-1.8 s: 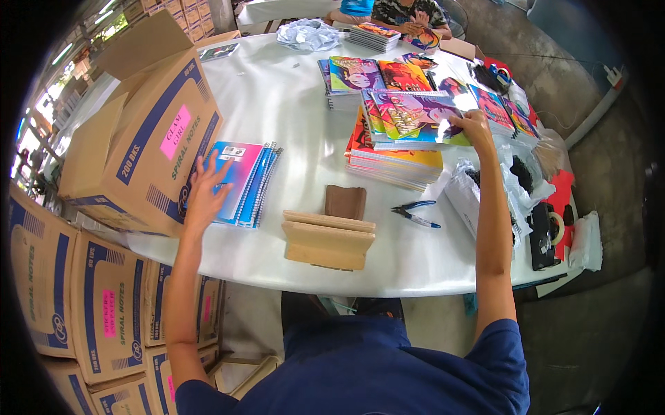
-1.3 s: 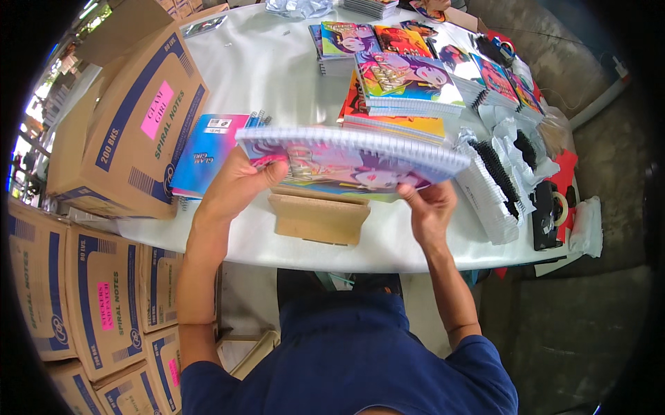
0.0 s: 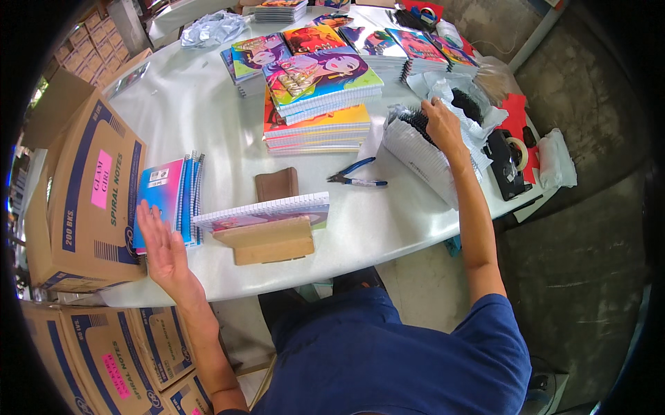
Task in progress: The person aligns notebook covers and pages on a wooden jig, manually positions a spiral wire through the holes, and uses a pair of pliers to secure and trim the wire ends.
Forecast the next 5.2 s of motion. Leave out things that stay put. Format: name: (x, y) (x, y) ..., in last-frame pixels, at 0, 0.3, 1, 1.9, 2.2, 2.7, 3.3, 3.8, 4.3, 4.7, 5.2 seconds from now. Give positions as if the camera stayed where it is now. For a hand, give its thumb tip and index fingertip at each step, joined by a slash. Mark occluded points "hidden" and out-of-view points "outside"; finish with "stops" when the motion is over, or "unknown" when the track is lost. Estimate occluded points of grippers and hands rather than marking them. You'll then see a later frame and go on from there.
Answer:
black spiral wire: hidden (361, 169) (349, 198) (355, 210) (351, 201) (335, 199) (342, 200) (339, 199) (329, 194) (311, 198) (283, 200)
brown rubber pad: (276, 185) (276, 185) (276, 185) (315, 164) (330, 190) (327, 183) (302, 191) (294, 191) (287, 184) (269, 194) (248, 193)
left hand: (175, 229)/(139, 206) (305, 206)/(289, 152) (317, 207)/(319, 176) (324, 218)/(316, 155) (320, 217)/(297, 146) (310, 218)/(275, 145) (304, 218)/(274, 145) (295, 220)/(262, 148) (282, 220)/(245, 151) (262, 222)/(223, 158) (241, 218)/(164, 179)
right hand: (426, 112)/(426, 109) (359, 170)/(346, 159) (348, 205)/(336, 195) (322, 172)/(308, 166) (352, 182)/(324, 185) (354, 167)/(332, 180) (329, 193)/(314, 191) (305, 197)/(298, 185) (297, 188)/(290, 184) (276, 198)/(276, 189) (268, 175)/(261, 187)

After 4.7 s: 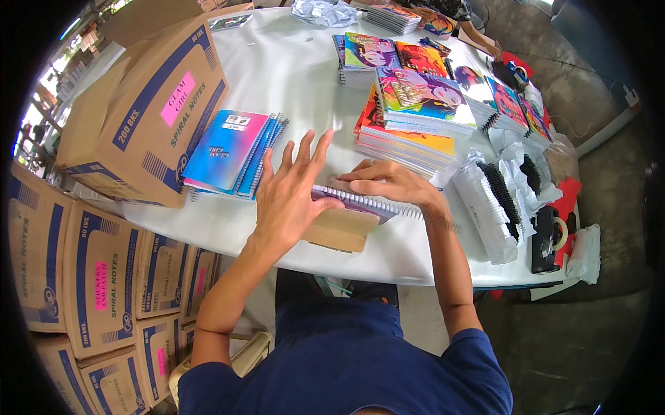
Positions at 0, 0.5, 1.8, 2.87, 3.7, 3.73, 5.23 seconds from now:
Glam Girl notebook: (332, 200) (332, 199) (335, 198) (316, 181) (227, 151) stops
Glam Girl notebook: (425, 98) (425, 98) (425, 98) (425, 98) (425, 98) (425, 98) (340, 186)
black spiral wire: (381, 204) (361, 195) (340, 187) (360, 204) (256, 158) stops
brown rubber pad: (351, 185) (339, 175) (345, 172) (353, 167) stops
blue-handled pliers: (423, 200) (423, 200) (423, 200) (367, 265) (424, 204) stops
left hand: (330, 207)/(326, 133) (312, 195)/(258, 126) (289, 179)/(297, 152) (342, 226)/(354, 196) (279, 229)/(261, 160) (292, 235)/(275, 165) (313, 196)/(274, 151)
right hand: (354, 190)/(351, 183) (361, 167)/(343, 175) (341, 190)/(337, 173) (366, 264)/(355, 253) (460, 155)/(459, 153) (464, 141)/(466, 140) (371, 222)/(380, 190)

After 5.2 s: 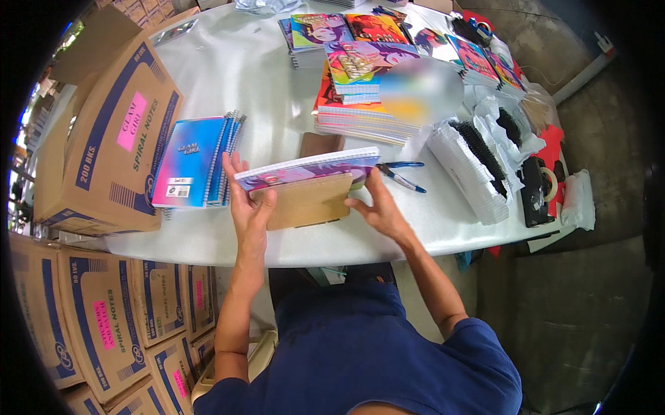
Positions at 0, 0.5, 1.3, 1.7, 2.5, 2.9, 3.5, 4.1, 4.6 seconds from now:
Glam Girl notebook: (308, 171) (299, 172) (305, 170) (298, 177) (296, 181) (303, 186) (298, 198) stops
black spiral wire: hidden hidden (460, 129) (401, 163) (385, 171) (409, 210) (409, 210) (383, 179) (379, 189)
brown rubber pad: (321, 145) (321, 145) (321, 145) (321, 145) (321, 145) (321, 145) (318, 154) (368, 166) (364, 174)
left hand: (279, 188)/(232, 151) (262, 190)/(223, 156) (359, 171)/(356, 118) (359, 174)/(363, 139) (360, 183)/(370, 147) (382, 216)/(393, 173) (339, 210)/(340, 175) (347, 197)/(348, 129) (350, 203)/(350, 134)
right hand: (349, 202)/(352, 167) (450, 131)/(461, 128) (463, 119)/(461, 111) (391, 158)/(389, 149) (382, 180)/(384, 172) (348, 164)/(342, 155) (332, 176)/(315, 157) (393, 170)/(373, 163) (398, 181)/(376, 177)

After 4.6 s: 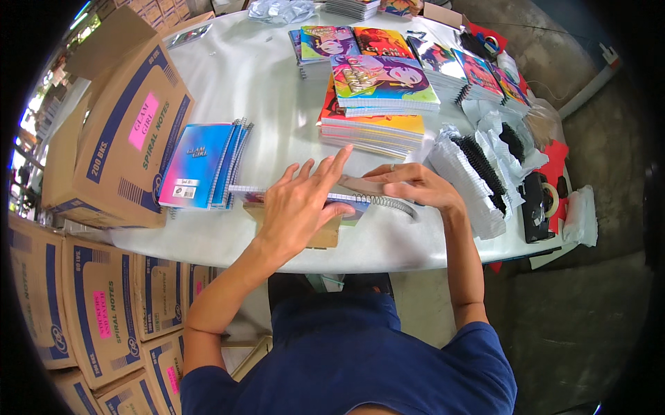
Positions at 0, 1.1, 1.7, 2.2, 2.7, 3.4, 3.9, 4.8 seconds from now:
Glam Girl notebook: (299, 199) (314, 201) (319, 201) (306, 202) (298, 199) (301, 198) (283, 216) (280, 181)
black spiral wire: (376, 199) (381, 204) (357, 190) (335, 192) (313, 191) (309, 187) (308, 215) (276, 161)
brown rubber pad: (362, 185) (349, 183) (325, 174) (312, 167) (289, 170) (290, 167) (329, 167) (329, 167)
blue-handled pliers: (405, 184) (405, 184) (405, 184) (405, 184) (405, 184) (405, 184) (390, 181) (399, 216)
left hand: (348, 212)/(350, 146) (306, 203)/(310, 138) (290, 201)/(285, 132) (289, 203)/(273, 135) (276, 193)/(218, 138) (257, 188)/(243, 150) (235, 233)/(240, 187) (250, 220)/(232, 159)
right hand: (395, 193)/(375, 188) (355, 180)/(347, 189) (327, 174)/(322, 181) (328, 176)/(320, 180) (321, 156)/(310, 168) (303, 183)/(302, 169) (386, 202)/(391, 174) (391, 225)/(400, 208)

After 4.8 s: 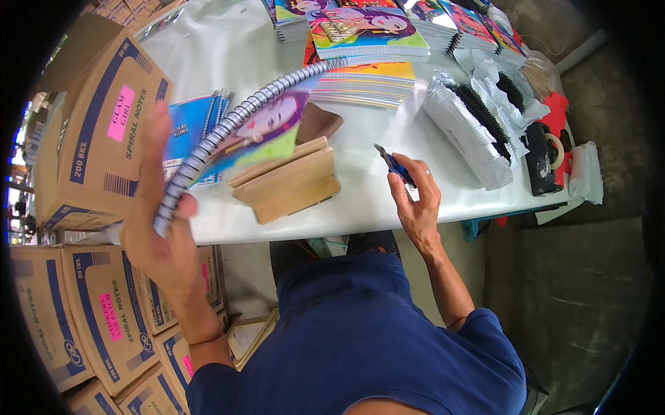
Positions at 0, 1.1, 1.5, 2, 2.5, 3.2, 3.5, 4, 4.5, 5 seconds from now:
Glam Girl notebook: (244, 135) (253, 152) (183, 111) (166, 133) (178, 146) stops
Glam Girl notebook: (366, 29) (366, 29) (366, 29) (366, 29) (366, 29) (364, 31) (368, 30) (325, 62) (324, 130) (323, 118)
black spiral wire: (237, 114) (285, 145) (172, 87) (204, 115) (204, 141) stops
blue-handled pliers: (395, 166) (348, 187) (389, 135) stops
wooden slotted jig: (288, 182) (288, 182) (288, 182) (288, 182) (295, 186) (302, 170) (302, 168) (305, 175) stops
left hand: (219, 185)/(193, 123) (276, 169)/(270, 138) (128, 150)/(142, 104) (139, 127)/(141, 113) (163, 177)/(175, 147) (272, 183)/(262, 122) (274, 177)/(256, 111) (262, 78)/(253, 59) (273, 156)/(239, 111) (248, 134)/(238, 102)
right hand: (387, 177)/(395, 158) (346, 189)/(339, 178) (337, 124)/(339, 94) (200, 149)/(188, 132) (313, 174)/(282, 145) (400, 36)/(421, 45) (404, 34)/(423, 39) (380, 87)/(394, 77) (360, 153)/(361, 135) (369, 142)/(372, 129)

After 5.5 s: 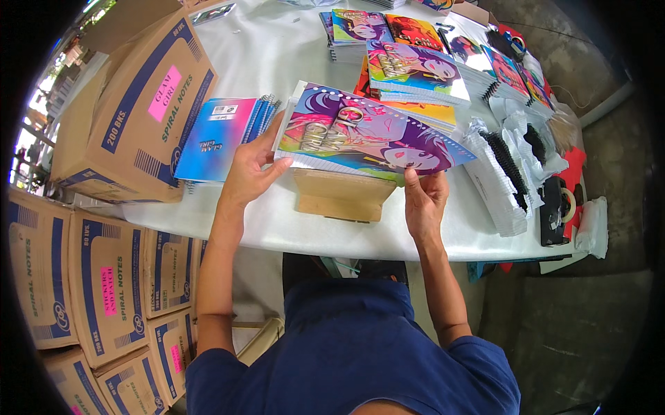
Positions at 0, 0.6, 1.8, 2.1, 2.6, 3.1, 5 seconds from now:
Glam Girl notebook: (369, 135) (350, 169) (346, 166) (341, 166) stops
black spiral wire: hidden hidden (470, 149) (443, 174) (438, 169) (445, 151) (437, 197)
blue-handled pliers: (429, 175) (429, 175) (429, 175) (429, 175) (429, 175) (429, 175) (412, 179)
left hand: (290, 159)/(286, 122) (293, 176)/(263, 128) (400, 170)/(400, 120) (400, 175)/(411, 142) (397, 182)/(409, 148) (409, 161)/(434, 115) (405, 190)/(409, 155)
right hand: (407, 169)/(413, 151) (396, 197)/(412, 159) (464, 146)/(461, 133) (427, 176)/(424, 162) (431, 173)/(425, 163) (487, 143)/(504, 124) (414, 191)/(416, 168)

